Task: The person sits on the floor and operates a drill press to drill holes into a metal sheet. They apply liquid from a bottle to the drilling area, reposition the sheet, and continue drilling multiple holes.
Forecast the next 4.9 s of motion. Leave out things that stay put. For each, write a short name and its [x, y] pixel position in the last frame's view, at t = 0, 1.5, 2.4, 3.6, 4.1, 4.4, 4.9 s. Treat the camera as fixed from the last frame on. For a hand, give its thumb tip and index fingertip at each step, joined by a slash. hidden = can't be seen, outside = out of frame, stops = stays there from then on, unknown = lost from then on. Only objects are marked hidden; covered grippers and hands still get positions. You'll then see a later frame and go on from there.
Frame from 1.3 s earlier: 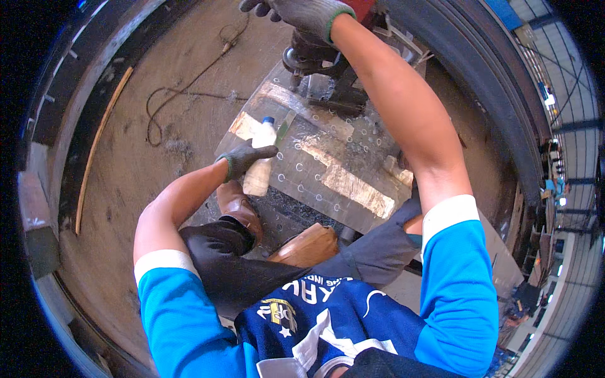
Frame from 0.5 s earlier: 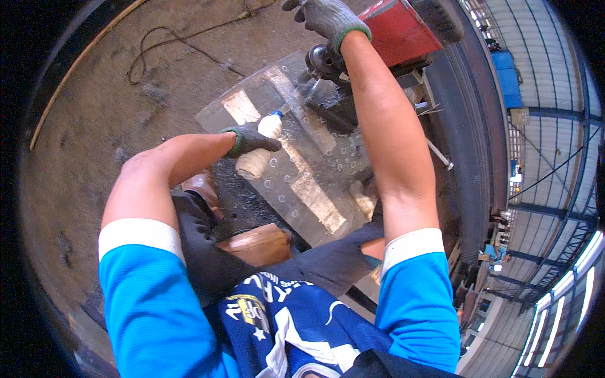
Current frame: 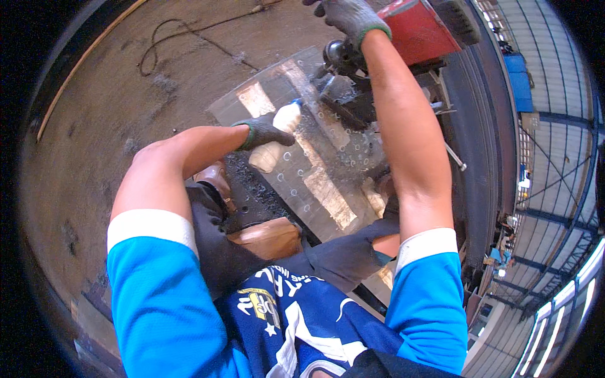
long metal feed lever of the drill press: [448, 149] [399, 98] [399, 96] [403, 98] stops
left hand: [293, 140]/[289, 127] [290, 145]/[279, 138] stops
right hand: [325, 2]/[311, 1] [305, 2]/outside outside [298, 8]/[295, 3] stops

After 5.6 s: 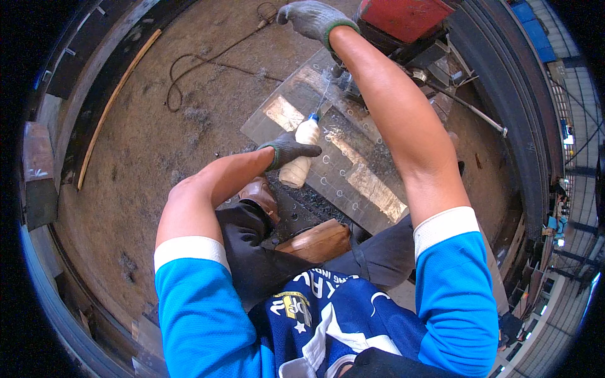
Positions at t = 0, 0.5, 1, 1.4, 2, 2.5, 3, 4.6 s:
white plastic bottle with blue cap: [301, 153] [304, 149] [302, 151] [301, 152] [301, 155] [307, 141] [312, 127] [307, 151]
long metal feed lever of the drill press: [419, 77] [419, 76] [419, 76] [419, 76] [417, 75] [405, 72] [402, 71] [417, 75]
right hand: [286, 18]/[278, 17] [286, 20]/[278, 18] [284, 21]/[277, 20] [284, 22]/[275, 21] [274, 21]/[283, 21] [255, 20]/[261, 23] [245, 20]/[257, 23] [280, 26]/[282, 27]

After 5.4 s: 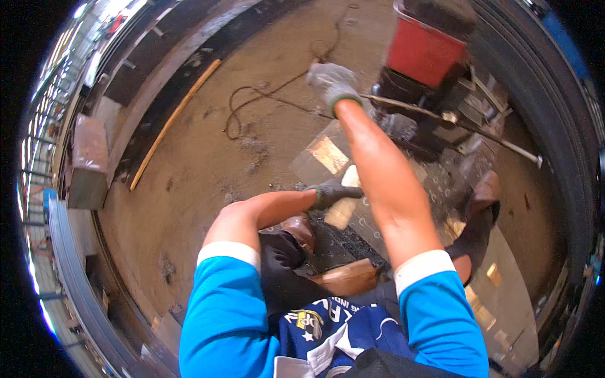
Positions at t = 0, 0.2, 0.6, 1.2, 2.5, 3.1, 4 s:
left hand: [361, 192]/[358, 183] [360, 185]/[354, 184] [364, 183]/[356, 182] [361, 182]/[354, 183] [360, 178]/[355, 182] stops
right hand: [309, 76]/[313, 76] [303, 74]/[308, 75] [295, 75]/[303, 76] [297, 75]/[305, 77] [292, 80]/[303, 80] [295, 81]/[303, 81] [297, 81]/[305, 83]

